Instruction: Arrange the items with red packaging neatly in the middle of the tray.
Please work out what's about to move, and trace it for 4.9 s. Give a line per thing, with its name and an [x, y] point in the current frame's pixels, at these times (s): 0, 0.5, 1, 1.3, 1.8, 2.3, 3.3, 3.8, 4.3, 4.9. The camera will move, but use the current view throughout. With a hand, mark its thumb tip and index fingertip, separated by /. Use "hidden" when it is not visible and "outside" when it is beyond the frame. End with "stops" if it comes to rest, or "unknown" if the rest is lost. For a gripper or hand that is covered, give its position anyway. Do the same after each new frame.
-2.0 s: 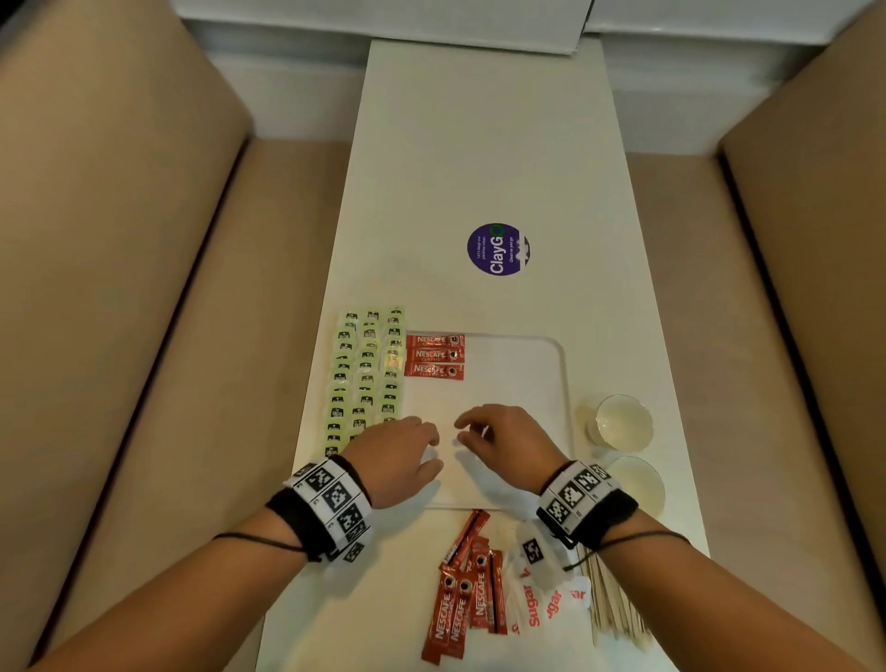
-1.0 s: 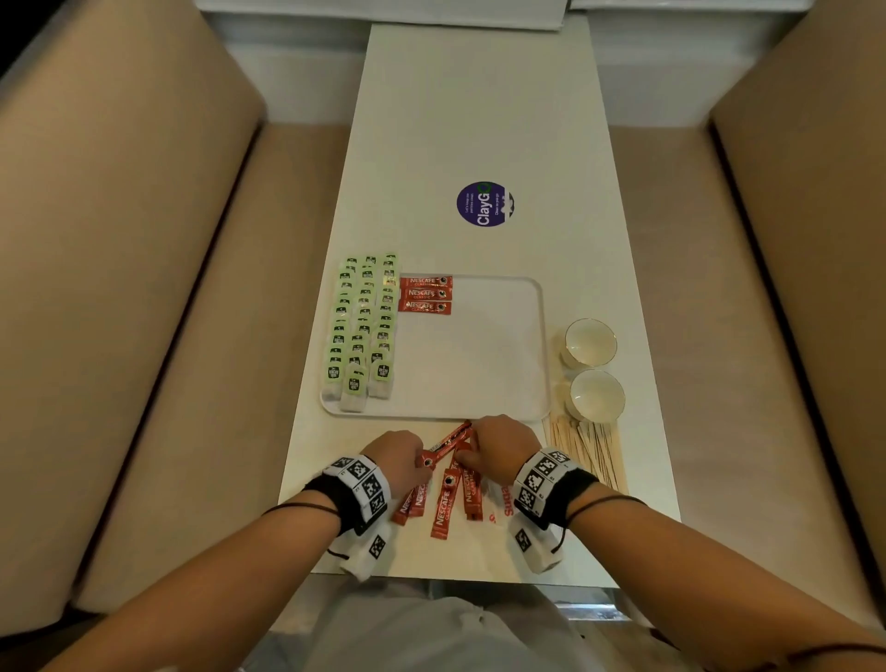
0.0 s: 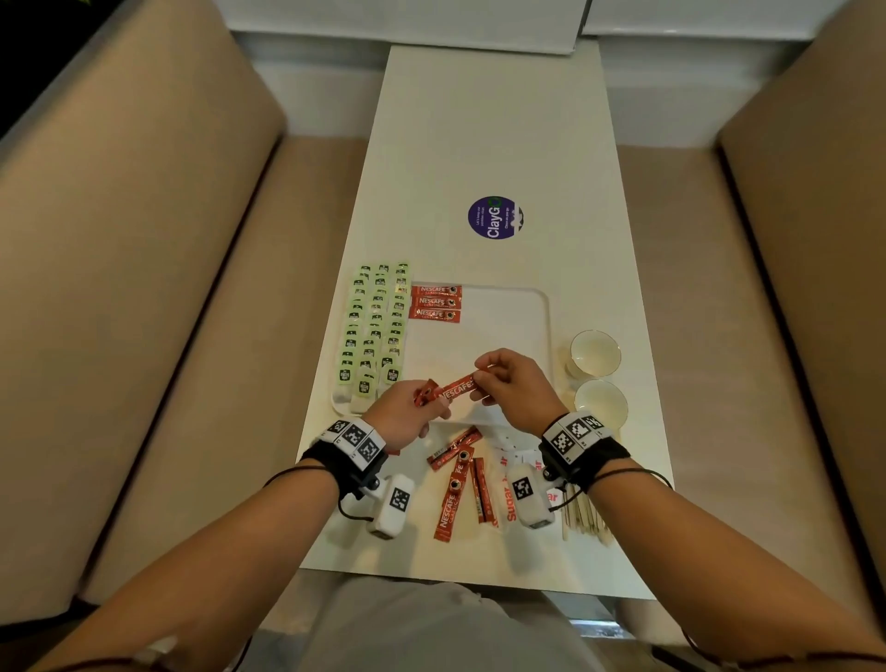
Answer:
red Nescafe sachet: [455, 388] [442, 358] [439, 341] [442, 339] [435, 336] [435, 333] [434, 324] stops
red Nescafe sachet: [425, 392] [407, 351] [392, 338] [407, 346] [429, 357] [431, 357] [428, 341] [417, 345] [423, 341] [434, 345]
red Nescafe sachet: [419, 398] [395, 408] [381, 392] hidden hidden hidden hidden [382, 390] [365, 384] hidden
left hand: [444, 398]/[445, 407] [429, 357]/[425, 365] [414, 344]/[414, 350] [400, 348]/[405, 350] [420, 361]/[420, 348] [422, 360]/[418, 340] [425, 350]/[426, 332] [425, 351]/[438, 355] [404, 336]/[406, 344] [410, 358]/[415, 346]
right hand: [479, 374]/[476, 370] [470, 354]/[466, 357] [470, 336]/[462, 336] [467, 335]/[463, 337] [458, 327]/[463, 327] [459, 325]/[450, 329] [456, 321]/[451, 321] [430, 331]/[425, 333] [452, 335]/[450, 349] [459, 340]/[461, 344]

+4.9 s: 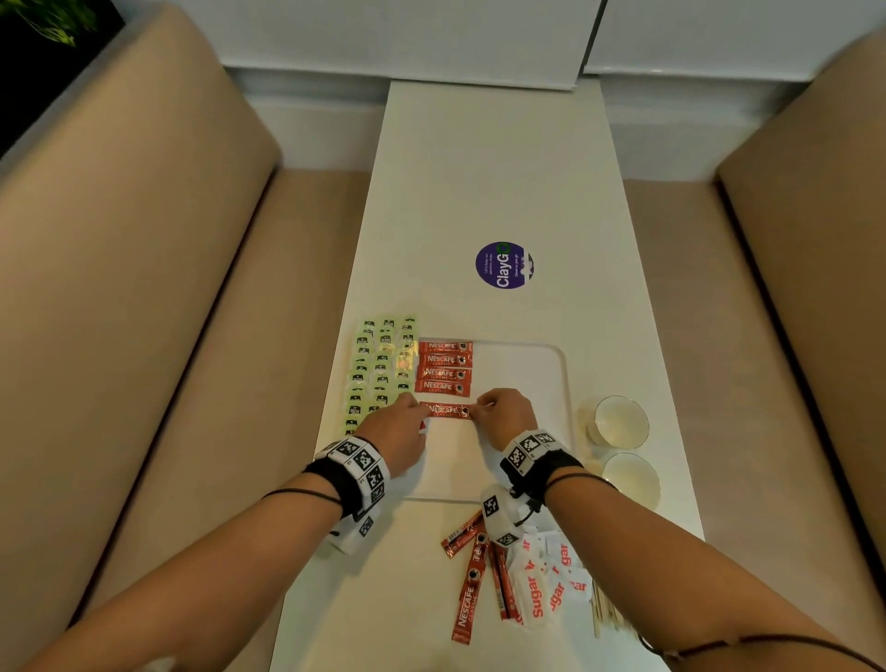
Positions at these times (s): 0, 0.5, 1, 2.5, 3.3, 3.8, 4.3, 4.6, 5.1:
red Nescafe sachet: hidden hidden hidden [452, 427] [436, 423] [434, 419] [434, 416] [435, 416] [442, 417]
left hand: [421, 430]/[426, 414] [426, 437]/[421, 420] [423, 431]/[422, 413] [434, 468]/[437, 433] [435, 482]/[429, 448] [419, 474]/[421, 459] [419, 484]/[421, 471] [419, 485]/[422, 473] [444, 516]/[445, 499]
right hand: [473, 405]/[475, 409] [463, 412]/[453, 410] [463, 407]/[452, 405] [471, 418]/[480, 422] [457, 418]/[455, 417] [452, 416]/[450, 413] [450, 412]/[448, 411] [450, 411]/[448, 412] [457, 467]/[472, 461]

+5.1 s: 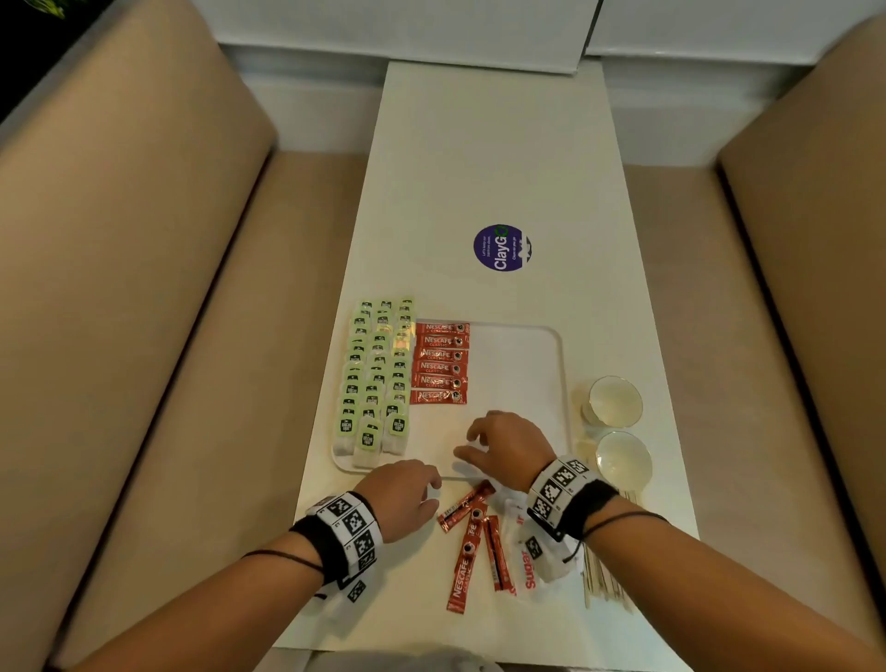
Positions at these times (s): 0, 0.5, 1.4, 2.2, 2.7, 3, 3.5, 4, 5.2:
red Nescafe sachet: [462, 575] [462, 575] [462, 575] [451, 579] [468, 525] [464, 497] [431, 470] [409, 437] [440, 416]
red Nescafe sachet: [473, 527] [473, 527] [473, 527] [467, 533] [431, 558] hidden hidden hidden [339, 462]
red Nescafe sachet: [498, 554] [502, 568] [477, 489] [461, 517] [434, 497] [421, 482] [381, 448] [361, 416] [364, 397]
red Nescafe sachet: [465, 506] [478, 502] [465, 492] [459, 517] [431, 503] [418, 489] [375, 453] [353, 418] [357, 399]
left hand: [440, 492]/[441, 477] [466, 506]/[462, 491] [479, 528]/[475, 518] [461, 546]/[445, 547] [441, 509]/[434, 524] [427, 497]/[423, 509] [409, 462]/[408, 468] [385, 430]/[386, 432] [361, 418]/[377, 421]
right hand: [454, 445]/[468, 440] [485, 541]/[515, 539] [475, 487]/[505, 517] [476, 529]/[477, 524] [486, 522]/[485, 513] [488, 499]/[489, 501] [455, 459]/[450, 463] [432, 431]/[432, 428] [469, 418]/[466, 429]

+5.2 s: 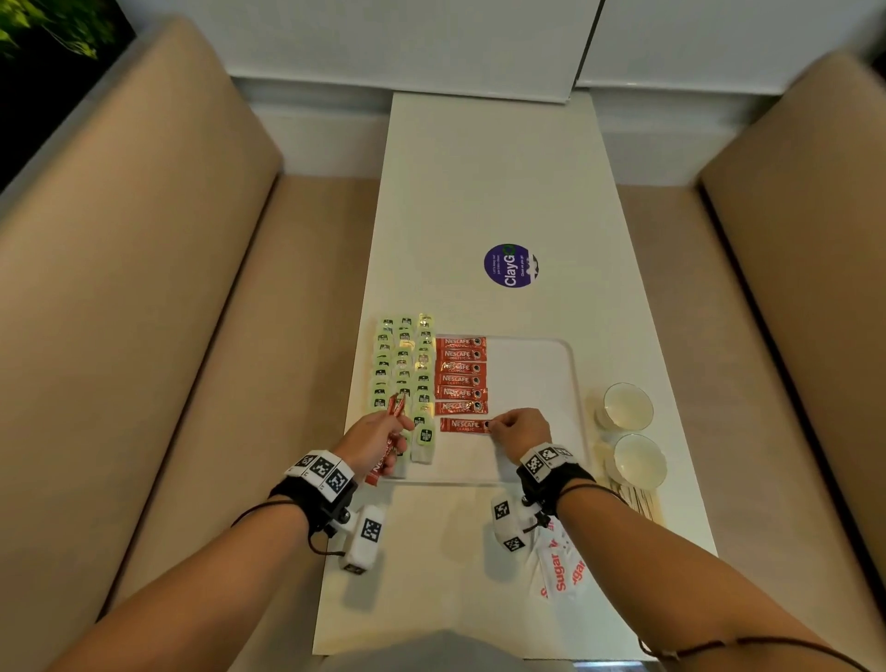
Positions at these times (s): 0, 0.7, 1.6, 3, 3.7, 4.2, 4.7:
red Nescafe sachet: [377, 471] [380, 476] [415, 463] [473, 444] [461, 436] stops
red Nescafe sachet: [397, 409] [398, 417] [409, 431] [403, 427] [393, 429] [391, 431] [410, 436]
red Nescafe sachet: [393, 410] [394, 417] [399, 431] [397, 427] [388, 429] [385, 433] [406, 438]
left hand: [395, 428]/[410, 430] [398, 438]/[412, 438] [420, 446]/[427, 451] [413, 435]/[417, 443] [402, 440]/[406, 448] [401, 442]/[405, 449] [422, 436]/[426, 455]
right hand: [492, 426]/[490, 436] [486, 421]/[486, 436] [477, 414]/[484, 426] [500, 440]/[498, 449] [487, 436]/[490, 441] [484, 437]/[487, 442] [461, 422]/[459, 429]

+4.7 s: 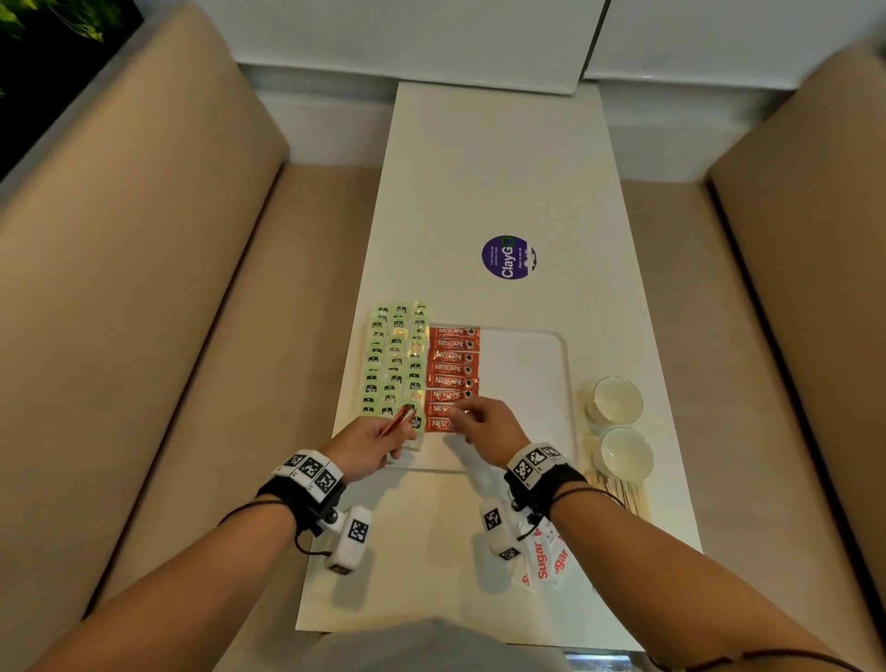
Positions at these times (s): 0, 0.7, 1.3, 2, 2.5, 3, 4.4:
red Nescafe sachet: [397, 421] [433, 425] [445, 430] [461, 442] [451, 441] [451, 440] hidden
red Nescafe sachet: [393, 423] [394, 410] [407, 413] [407, 416] [397, 424] [395, 425] [425, 440]
left hand: [409, 421]/[413, 441] [413, 427]/[414, 426] [426, 429]/[426, 427] [417, 421]/[414, 432] [407, 427]/[404, 437] [405, 429]/[405, 435] [414, 445]/[427, 433]
right hand: [449, 409]/[447, 417] [454, 418]/[453, 417] [463, 418]/[462, 436] [490, 444]/[489, 458] [476, 444]/[476, 451] [475, 442]/[474, 451] [452, 432]/[454, 436]

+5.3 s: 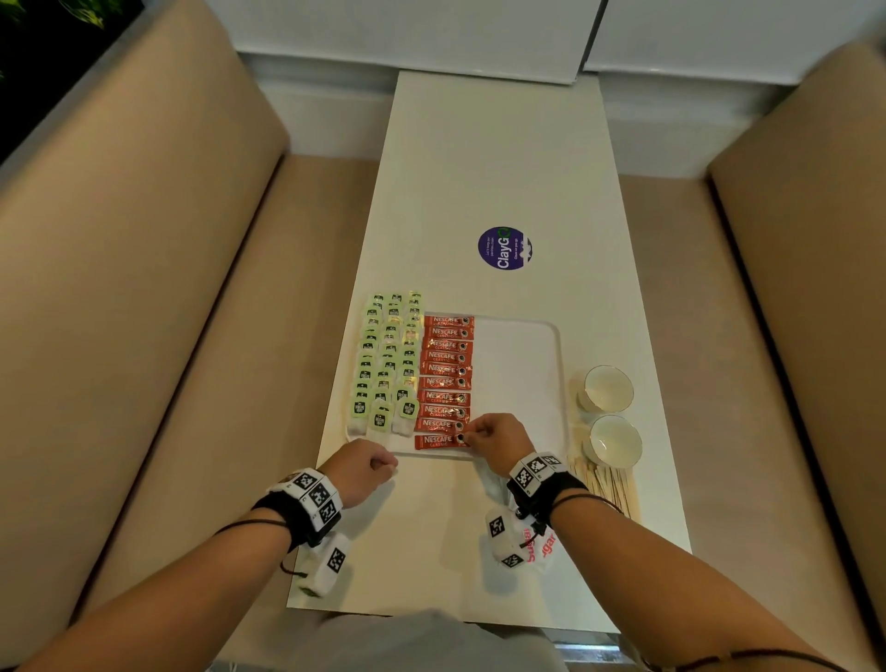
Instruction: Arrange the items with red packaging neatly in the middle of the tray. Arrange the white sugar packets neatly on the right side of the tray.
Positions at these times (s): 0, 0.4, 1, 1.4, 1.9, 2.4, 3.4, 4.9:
left hand: [393, 466]/[396, 465] [415, 465]/[426, 435] [421, 473]/[426, 435] [423, 475]/[427, 441] [418, 478]/[424, 439] [421, 472]/[424, 421] [422, 487]/[427, 434] [519, 539]/[505, 516]
right hand: [467, 435]/[466, 439] [462, 437]/[462, 442] [463, 427]/[470, 427] [466, 428]/[469, 448] [470, 431]/[474, 445] [470, 421]/[480, 435] [461, 438]/[480, 443] [532, 547]/[541, 510]

